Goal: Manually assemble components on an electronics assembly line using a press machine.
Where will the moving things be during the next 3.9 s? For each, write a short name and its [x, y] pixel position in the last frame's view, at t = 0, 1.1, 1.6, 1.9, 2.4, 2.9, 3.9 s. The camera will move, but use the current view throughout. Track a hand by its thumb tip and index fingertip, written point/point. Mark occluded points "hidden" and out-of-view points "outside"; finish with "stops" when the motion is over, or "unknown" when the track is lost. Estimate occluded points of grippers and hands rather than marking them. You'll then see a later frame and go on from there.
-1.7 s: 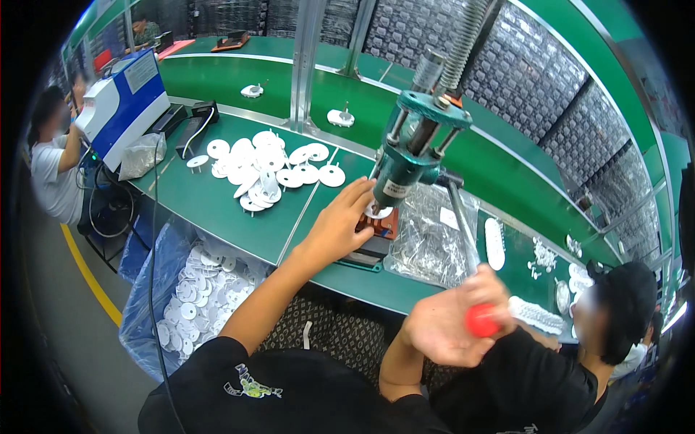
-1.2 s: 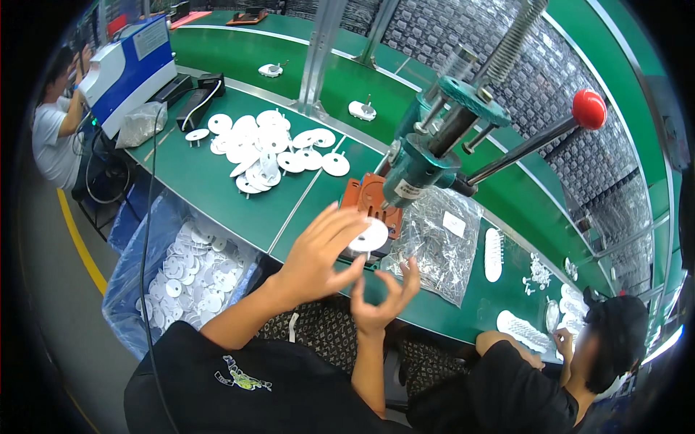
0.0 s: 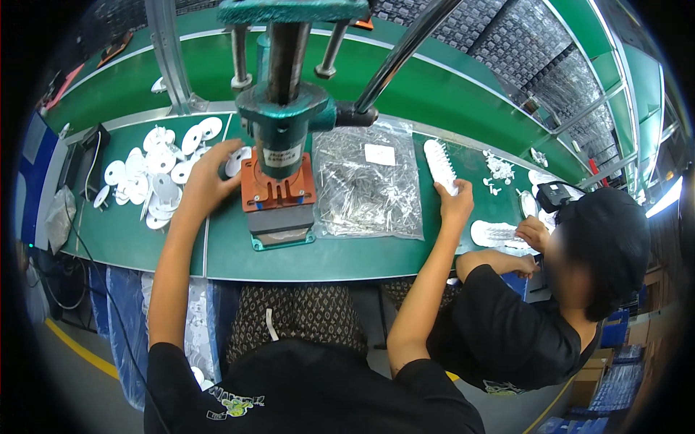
press lever with red ball knob: [404, 52] [404, 52] [404, 52] [404, 52] [404, 52] [404, 52] [407, 178]
white plastic disc: [238, 162] [225, 237] [226, 250] [221, 248] [246, 230] [277, 171] [284, 174]
small metal pin: hidden [361, 210] [262, 246] [253, 247] hidden hidden hidden
left hand: [241, 170]/[238, 145] [255, 249]/[241, 210] [254, 263]/[251, 235] [252, 261]/[248, 232] [277, 249]/[274, 221] [299, 202]/[285, 172] [299, 192]/[286, 148]
right hand: [436, 184]/[453, 183] [361, 216]/[362, 211] [268, 245]/[269, 236] [259, 249]/[258, 239] [317, 258]/[313, 248] [307, 257]/[303, 250] [466, 330]/[418, 320]

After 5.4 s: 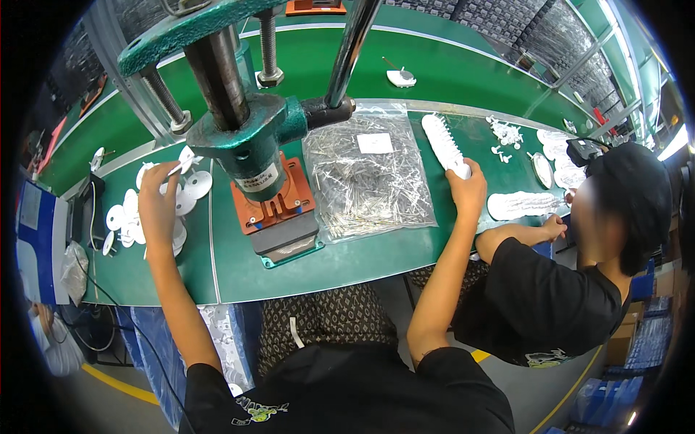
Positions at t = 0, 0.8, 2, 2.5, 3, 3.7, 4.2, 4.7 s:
white plastic disc: [184, 162] [192, 157] [232, 277] [231, 280] [233, 280] [238, 277] [265, 195] [263, 196]
small metal pin: hidden hidden [308, 264] [251, 273] [242, 273] hidden hidden hidden
left hand: [171, 175]/[170, 165] [195, 173]/[194, 154] [262, 283]/[246, 259] [262, 281]/[249, 262] [256, 279]/[245, 261] [247, 286]/[246, 269] [290, 215]/[266, 186] [287, 211]/[264, 175]
right hand: [447, 171]/[464, 161] [438, 157]/[464, 152] [310, 266]/[307, 248] [255, 269]/[252, 263] [244, 270]/[243, 263] [285, 279]/[283, 261] [307, 280]/[300, 273] [343, 125]/[411, 47]

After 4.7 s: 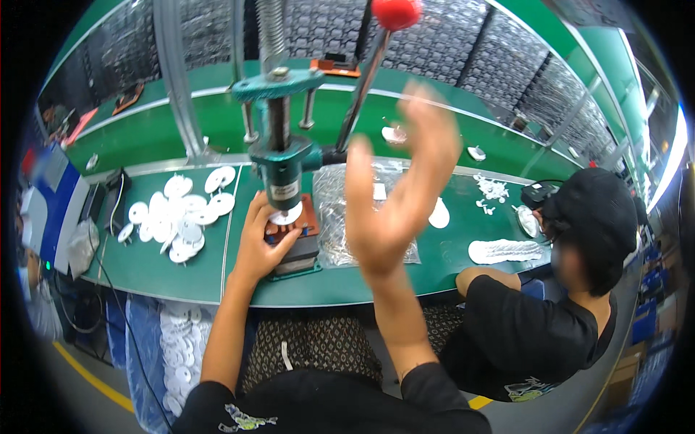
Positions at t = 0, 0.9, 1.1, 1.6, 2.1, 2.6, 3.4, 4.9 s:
press lever with red ball knob: [369, 76] [394, 126] [364, 110] stops
white plastic disc: [286, 212] [283, 204] [285, 215] [319, 278] [448, 226] [441, 219] stops
white plastic disc: hidden hidden hidden hidden [182, 249] [192, 233] [250, 257] [262, 279]
small metal pin: hidden hidden hidden hidden hidden hidden [346, 243] [272, 281]
left hand: [299, 234]/[285, 202] [274, 229]/[269, 208] [279, 231]/[272, 210] [296, 302]/[297, 268] [206, 250]/[203, 232] [197, 245]/[199, 229] [260, 266]/[240, 235] [262, 286]/[263, 266]
right hand: [353, 153]/[390, 111] [368, 249]/[451, 107] [319, 196]/[361, 139] [324, 279]/[336, 261] [439, 229]/[454, 225] [430, 225]/[450, 217] [349, 251]/[348, 243] [282, 288]/[279, 276]

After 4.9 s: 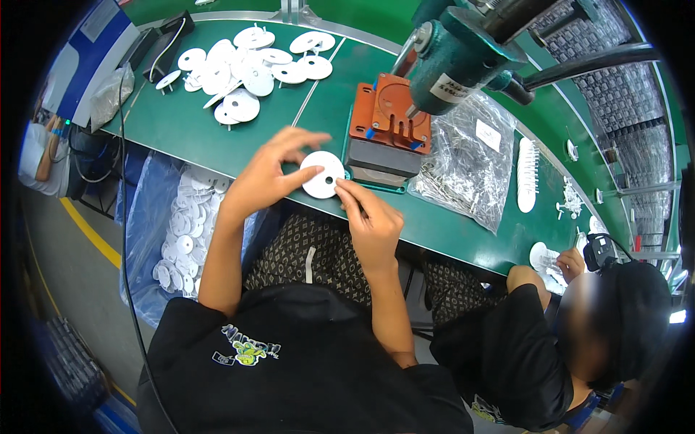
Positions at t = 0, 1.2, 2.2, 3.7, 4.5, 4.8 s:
press lever with red ball knob: [592, 63] [592, 63] [548, 178] [597, 65] stops
white plastic disc: [321, 175] [407, 112] [407, 110] [524, 205] stops
white plastic disc: [315, 67] [315, 67] [315, 67] [300, 68] [311, 156] [316, 177]
small metal pin: hidden hidden hidden hidden [442, 183] [338, 187]
left hand: [320, 183]/[329, 160] [419, 146]/[416, 99] [401, 139]/[416, 91] [307, 57]/[307, 51] [320, 179]/[312, 127] [324, 202]/[326, 160]
right hand: [343, 194]/[347, 179] [399, 197]/[398, 186] [580, 347]/[560, 311] [513, 199]/[533, 203] [432, 188]/[435, 183] [352, 190]/[358, 184]

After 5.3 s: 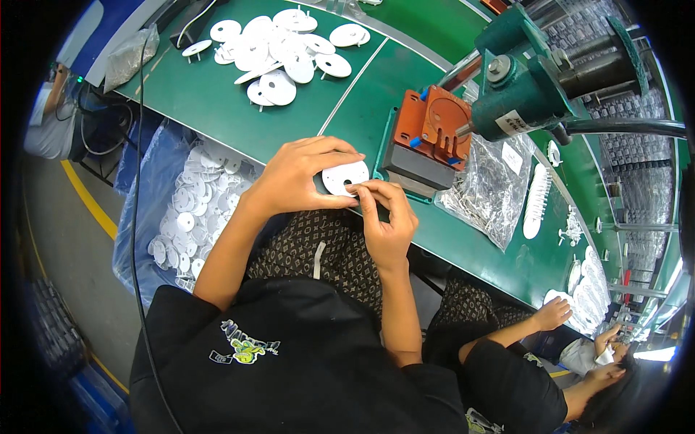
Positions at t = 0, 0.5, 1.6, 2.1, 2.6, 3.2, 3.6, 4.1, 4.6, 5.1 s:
press lever with red ball knob: [628, 126] [628, 126] [568, 85] [585, 216] [597, 93] stops
white plastic disc: [345, 177] [347, 164] [443, 119] [427, 108] [397, 209] [524, 233] [524, 226] [530, 225] stops
white plastic disc: hidden hidden hidden hidden [305, 64] [305, 64] [294, 61] [274, 91] [271, 101] [313, 147]
left hand: [350, 200]/[357, 160] [343, 190]/[353, 171] [429, 147]/[442, 106] [408, 134]/[423, 92] [356, 198]/[373, 189] [282, 89]/[284, 63] [266, 81]/[269, 53] [275, 91]/[263, 66] [267, 100]/[259, 79] [288, 148]/[298, 124]
right hand: [360, 190]/[364, 186] [399, 213]/[405, 202] unknown

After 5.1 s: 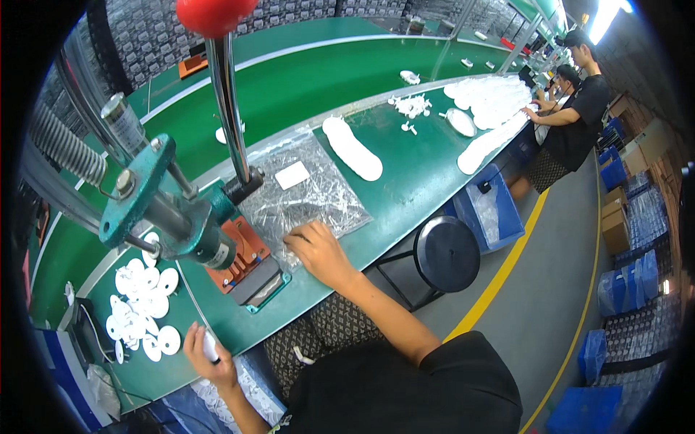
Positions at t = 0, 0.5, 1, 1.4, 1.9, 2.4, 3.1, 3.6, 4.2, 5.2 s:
press lever with red ball knob: [226, 98] [226, 98] [226, 98] [226, 98] [226, 98] [226, 98] [226, 98] [325, 251] [233, 115] [233, 115]
white plastic disc: [208, 345] [227, 322] [304, 286] [311, 289] [309, 291] [292, 297] [231, 251] [232, 242] [273, 323] [376, 175]
white plastic disc: [168, 340] [168, 340] [168, 340] [168, 340] [168, 340] [168, 340] [168, 340] [168, 340] [168, 340] [190, 329]
small metal pin: hidden [310, 237] [329, 248] [320, 278] [312, 286] hidden hidden hidden hidden hidden
left hand: [210, 343]/[197, 328] [242, 331]/[221, 306] [331, 289]/[301, 268] [309, 301]/[304, 278] [320, 305]/[304, 281] [309, 308]/[292, 287] [258, 255]/[218, 234] [242, 262]/[218, 236] [264, 327]/[252, 309] [191, 326]/[180, 316]
right hand: [296, 250]/[287, 238] [315, 238]/[312, 235] [330, 250]/[326, 244] [325, 274]/[319, 273] [313, 286]/[316, 284] [345, 267]/[344, 251] [289, 177]/[307, 121] [453, 292]/[392, 338] [284, 331]/[283, 314] [369, 182]/[380, 164]

